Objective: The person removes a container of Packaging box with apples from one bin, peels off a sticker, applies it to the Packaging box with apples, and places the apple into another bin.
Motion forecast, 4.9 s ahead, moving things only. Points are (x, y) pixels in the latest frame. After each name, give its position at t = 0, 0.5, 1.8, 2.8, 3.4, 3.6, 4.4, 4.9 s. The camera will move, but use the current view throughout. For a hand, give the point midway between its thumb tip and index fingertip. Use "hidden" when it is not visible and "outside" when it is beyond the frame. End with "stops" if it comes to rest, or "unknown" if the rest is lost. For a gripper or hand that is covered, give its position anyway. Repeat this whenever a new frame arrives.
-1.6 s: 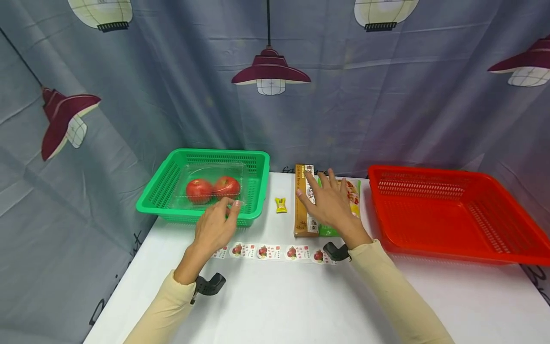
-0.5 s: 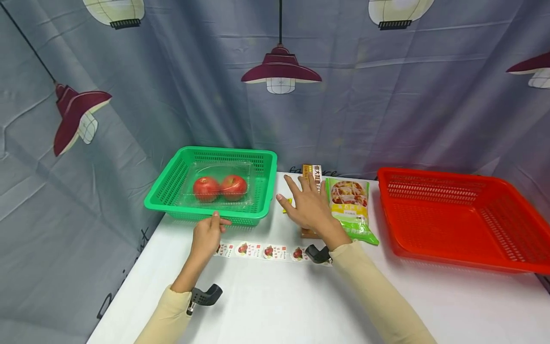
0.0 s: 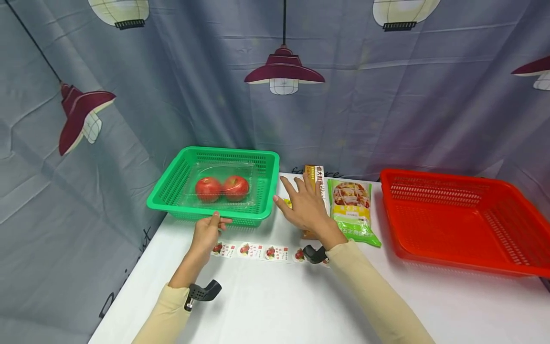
clear plastic box of apples: (221, 186) (221, 186) (221, 186) (217, 185) (217, 181) (217, 176) (229, 174) (246, 181)
right hand: (282, 188) (264, 185) (243, 175) (244, 178) (246, 174) (248, 170) (265, 168) (287, 177)

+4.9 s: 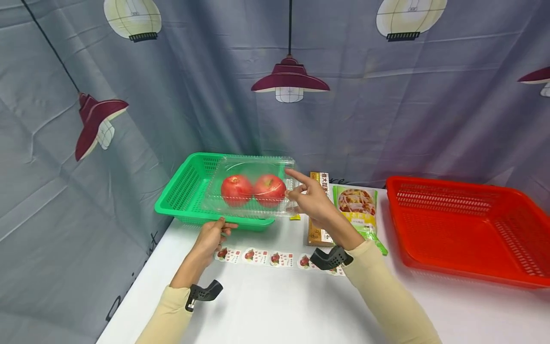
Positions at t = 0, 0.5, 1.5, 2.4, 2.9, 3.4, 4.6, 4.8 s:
clear plastic box of apples: (252, 186) (269, 198) (288, 255) (296, 295) (301, 297) stops
white strip of stickers: (280, 259) (280, 259) (280, 259) (280, 259) (280, 259) (280, 259) (278, 250) (284, 245)
fruit label sticker: hidden hidden (202, 252) hidden hidden hidden (225, 243) (233, 239)
left hand: (235, 223) (234, 225) (235, 222) (235, 235) (219, 244) (222, 244) (229, 242) (235, 236)
right hand: (292, 182) (313, 197) (340, 257) (346, 304) (350, 310) (350, 312) (349, 274) (340, 262)

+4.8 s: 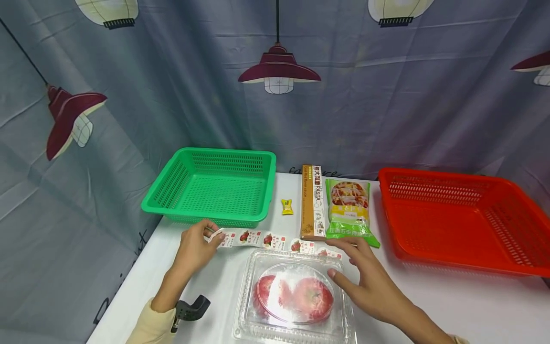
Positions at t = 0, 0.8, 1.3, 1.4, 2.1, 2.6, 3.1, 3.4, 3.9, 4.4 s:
white strip of stickers: (275, 242) (270, 244) (243, 242) (244, 242) (243, 248) (241, 243) (247, 252) (255, 255) (264, 252) (266, 253)
fruit label sticker: (223, 238) (238, 239) (240, 241) (240, 241) (241, 247) (252, 251) (264, 255) (279, 256) (301, 267) (302, 282)
left hand: (225, 235) (233, 232) (239, 234) (240, 235) (242, 238) (239, 236) (226, 237) (217, 242) (209, 244) (212, 248)
right hand: (332, 260) (266, 244) (249, 235) (248, 236) (252, 242) (256, 249) (274, 250) (292, 252) (318, 266) (319, 277)

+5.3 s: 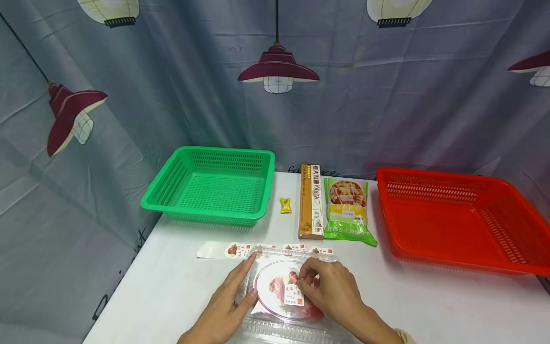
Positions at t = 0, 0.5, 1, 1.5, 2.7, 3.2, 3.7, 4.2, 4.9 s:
clear plastic box of apples: (290, 292) (290, 292) (290, 292) (290, 292) (303, 264) (317, 249) (348, 238) (398, 224) (445, 210)
fruit label sticker: (294, 289) (292, 290) (297, 291) (297, 291) (302, 254) (316, 239) (348, 227) (394, 212) (445, 200)
left hand: (260, 273) (263, 278) (262, 277) (264, 276) (263, 240) (280, 226) (310, 211) (352, 195) (403, 182)
right hand: (307, 284) (293, 293) (304, 304) (312, 280) (415, 262) (437, 268) (438, 268) unknown

